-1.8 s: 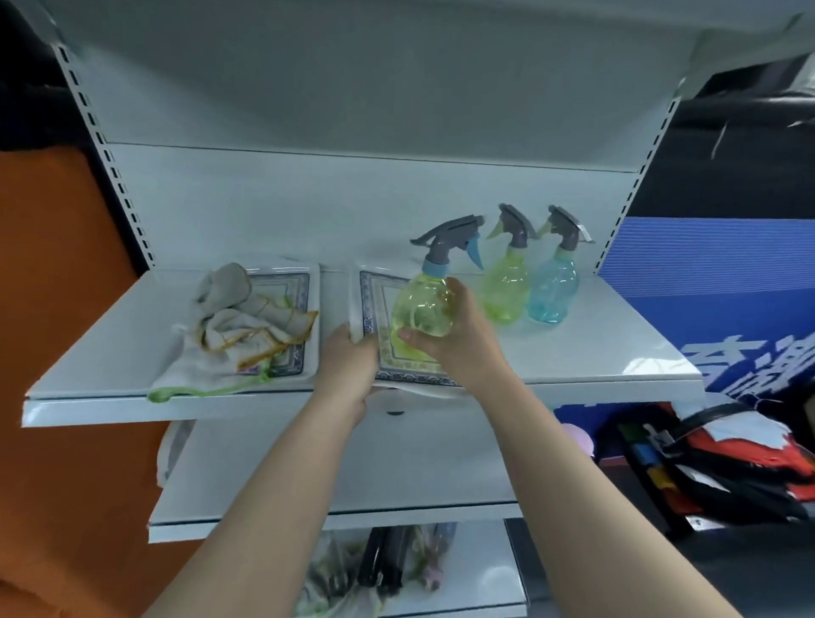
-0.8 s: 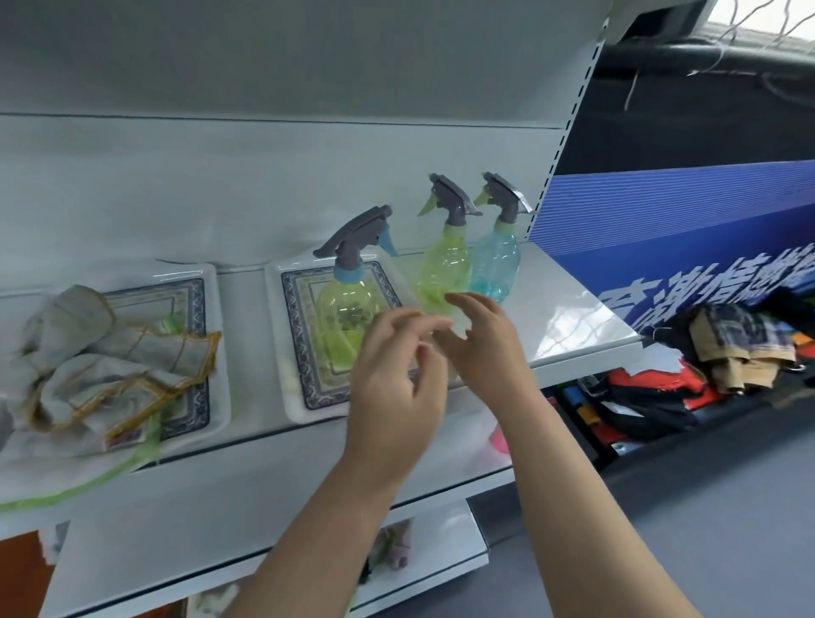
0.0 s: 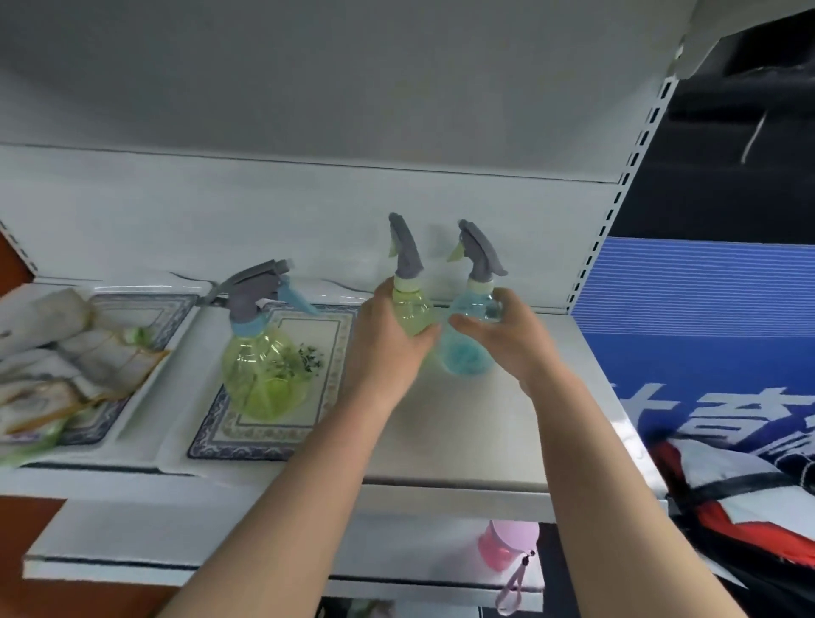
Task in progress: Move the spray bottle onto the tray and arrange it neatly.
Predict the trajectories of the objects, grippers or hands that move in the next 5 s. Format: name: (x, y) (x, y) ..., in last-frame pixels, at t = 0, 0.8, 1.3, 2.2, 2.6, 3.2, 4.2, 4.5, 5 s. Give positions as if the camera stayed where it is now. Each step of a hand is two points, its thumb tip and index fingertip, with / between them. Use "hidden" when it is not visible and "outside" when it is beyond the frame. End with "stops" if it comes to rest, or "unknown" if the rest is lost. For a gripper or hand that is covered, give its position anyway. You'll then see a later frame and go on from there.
white tray with blue patterned border: (287, 382) (287, 382) (287, 382) (296, 418) (298, 405) (324, 405) (426, 395) (425, 363) (418, 357)
yellow-green spray bottle with pale collar: (410, 303) (329, 369) (320, 362) (474, 302) stops
blue spray bottle: (471, 325) (326, 285) (328, 287) (343, 294) stops
left hand: (442, 323)/(414, 290) (375, 376)/(326, 344) (358, 377)/(276, 334) (270, 367)/(206, 309) (221, 349)/(201, 312) (251, 382)/(194, 347) (331, 393)/(307, 361) (330, 397)/(317, 348) (326, 377)/(322, 349)
right hand: (449, 315)/(476, 293) (301, 292)/(320, 267) (307, 294)/(324, 280) (353, 333)/(374, 326) (373, 356)/(387, 337) (444, 376)/(437, 359) (454, 458)/(469, 404) (491, 424)/(490, 392) (487, 403)/(482, 376)

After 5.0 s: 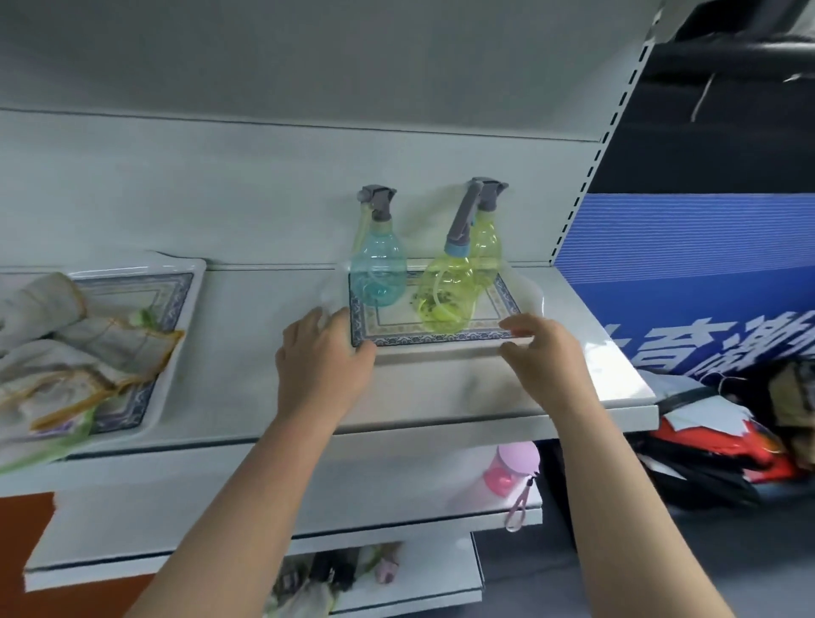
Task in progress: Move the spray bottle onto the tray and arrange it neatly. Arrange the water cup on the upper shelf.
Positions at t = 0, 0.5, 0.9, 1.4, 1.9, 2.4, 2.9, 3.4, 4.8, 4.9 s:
left hand: (361, 337)/(347, 313) (334, 410)/(352, 393) (258, 608)/(277, 579) outside outside outside/(261, 606) (290, 585)/(284, 557) (303, 582)/(301, 564) (285, 551)/(272, 539) (287, 543)/(275, 527)
right hand: (509, 344)/(500, 322) (413, 428)/(393, 409) (353, 591)/(316, 580) outside outside (311, 587)/(310, 579) (305, 576)/(313, 557) (315, 577)/(310, 560) (315, 540)/(332, 518) (312, 537)/(328, 519)

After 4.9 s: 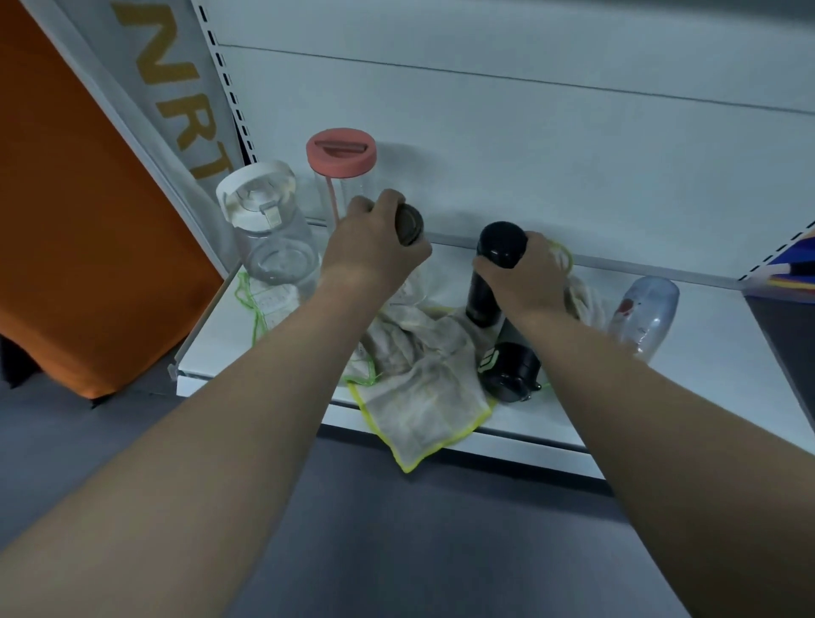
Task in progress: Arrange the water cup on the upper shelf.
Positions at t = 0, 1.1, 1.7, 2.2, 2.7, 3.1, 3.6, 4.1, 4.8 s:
black thermos: (493, 271) (497, 253) stops
grey bottle with black lid and green strap: (514, 354) (514, 354) (514, 354) (533, 329) (545, 326) (564, 305) (576, 278) (614, 265) (599, 252)
pink and blue cartoon bottle: (642, 320) (642, 320) (642, 320) (642, 320) (643, 343) (680, 332) (747, 329) (745, 315) (740, 309)
left hand: (424, 235)/(400, 202) (419, 291)/(389, 283) (409, 340)/(391, 338) (548, 364)/(507, 301) (542, 396)/(517, 305) (551, 348)/(531, 277) (576, 291)/(560, 231) (635, 262)/(625, 191) (631, 236)/(590, 189)
right hand: (476, 253)/(510, 237) (467, 255)/(500, 238) (537, 270)/(535, 273) (602, 337)/(668, 321) (584, 358)/(627, 365) (666, 358)/(696, 357) (774, 293)/outside (728, 279)/outside (689, 326)/(725, 305)

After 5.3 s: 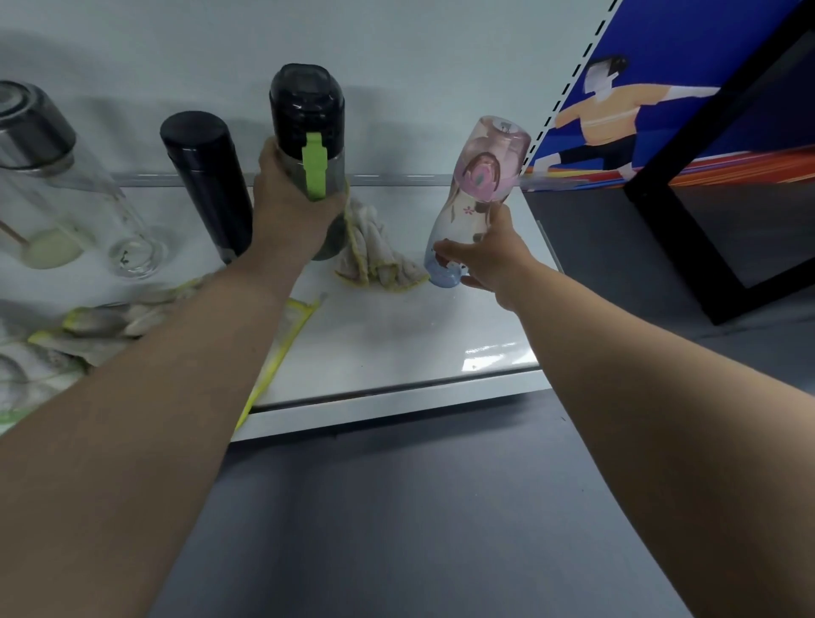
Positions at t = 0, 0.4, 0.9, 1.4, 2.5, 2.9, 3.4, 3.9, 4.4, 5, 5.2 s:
grey bottle with black lid and green strap: (312, 159) (302, 166) (302, 161) (280, 162) stops
pink and blue cartoon bottle: (476, 200) (458, 177) (443, 171) stops
crumpled yellow-edged towel: (374, 251) (374, 251) (374, 251) (360, 236) (200, 337) outside outside outside hidden hidden hidden
white yellow-edged towel: (270, 350) (270, 350) (270, 350) (270, 350) (270, 350) (270, 350) (251, 365) (200, 540) hidden hidden hidden
left hand: (345, 192)/(292, 139) (337, 201)/(272, 161) (334, 204)/(284, 184) (325, 253)/(293, 269) (183, 373)/(199, 339) outside outside unknown
right hand: (436, 245)/(474, 210) (423, 218)/(464, 187) (431, 243)/(458, 250) (353, 268)/(345, 253) (117, 269)/(129, 300) (86, 296)/(116, 291) (181, 383)/(141, 329) outside unknown

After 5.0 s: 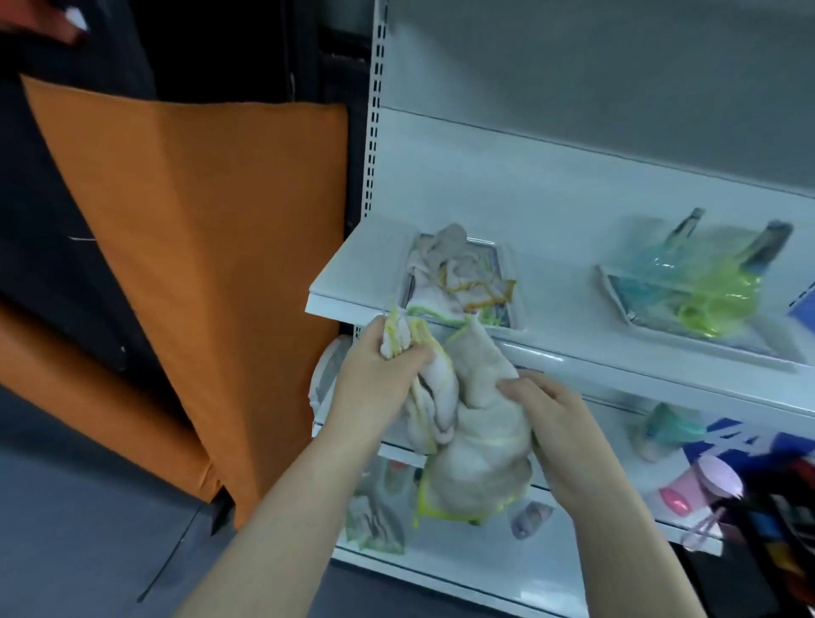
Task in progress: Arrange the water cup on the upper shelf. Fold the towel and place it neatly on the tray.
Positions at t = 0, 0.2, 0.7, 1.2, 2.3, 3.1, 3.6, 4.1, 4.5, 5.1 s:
crumpled yellow-edged towel: (424, 382) (445, 310) (458, 250) (458, 250) hidden hidden hidden hidden hidden hidden
white yellow-edged towel: (481, 433) (515, 371) (507, 264) (507, 264) hidden hidden hidden hidden hidden hidden
left hand: (426, 352)/(417, 349) (450, 260)/(443, 258) (462, 179)/(445, 166) (431, 327)/(451, 323) (380, 520)/(386, 520) (371, 530)/(357, 517) (374, 528)/(364, 536) (379, 516)/(374, 527) (375, 490)/(343, 482) (373, 475)/(338, 466)
right hand: (494, 386)/(489, 402) (549, 312)/(541, 323) (549, 189)/(553, 170) (469, 307)/(460, 312) (413, 516)/(412, 512) (422, 538)/(420, 537) (429, 539)/(427, 539) (422, 515)/(421, 515) (414, 505)/(428, 495) (408, 494)/(422, 483)

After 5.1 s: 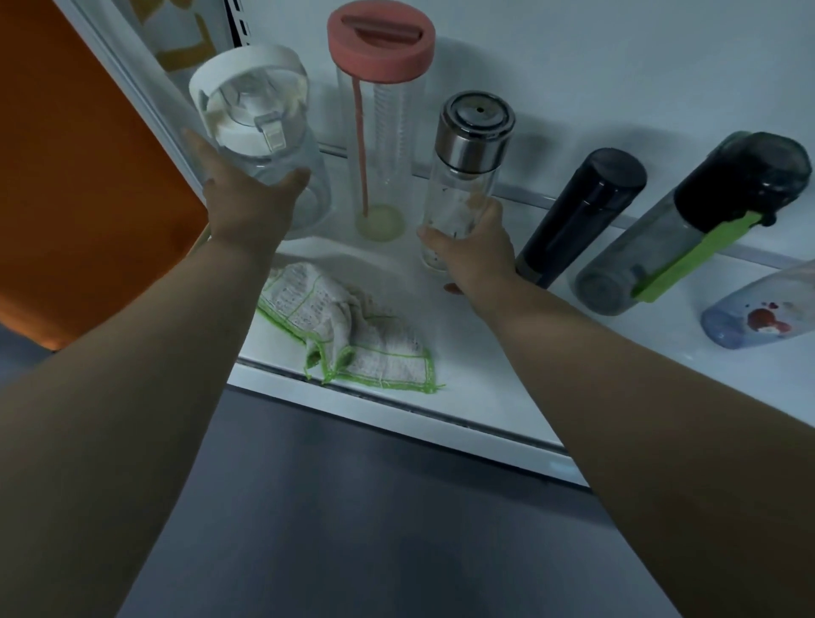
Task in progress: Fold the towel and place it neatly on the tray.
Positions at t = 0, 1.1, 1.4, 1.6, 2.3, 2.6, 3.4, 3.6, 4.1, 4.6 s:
glass bottle with steel lid: (461, 182) (485, 176) (484, 177) (517, 177) stops
pink and blue cartoon bottle: (764, 310) (764, 310) (764, 310) (764, 310) (764, 310) (764, 310) (791, 262) (801, 261) stops
white green-edged towel: (341, 329) (341, 329) (341, 329) (341, 329) (341, 329) (341, 329) (341, 329) (341, 329) (341, 329) (339, 302)
left hand: (306, 160)/(183, 125) (426, 83)/(373, 3) (418, 87)/(361, 15) (417, 102)/(352, 20) (690, 162)/(721, 83) (681, 253)/(697, 257) (573, 358)/(566, 354) (527, 355)/(520, 351) (373, 303)/(378, 295) (261, 294)/(237, 282)
right hand: (419, 222)/(464, 201) (446, 217)/(483, 208) (439, 231)/(468, 229) (457, 268)/(469, 273) (709, 393)/(732, 410) (789, 309)/outside (740, 261)/(791, 245) (713, 296)/(739, 296) (591, 361)/(605, 367) (363, 312)/(394, 277)

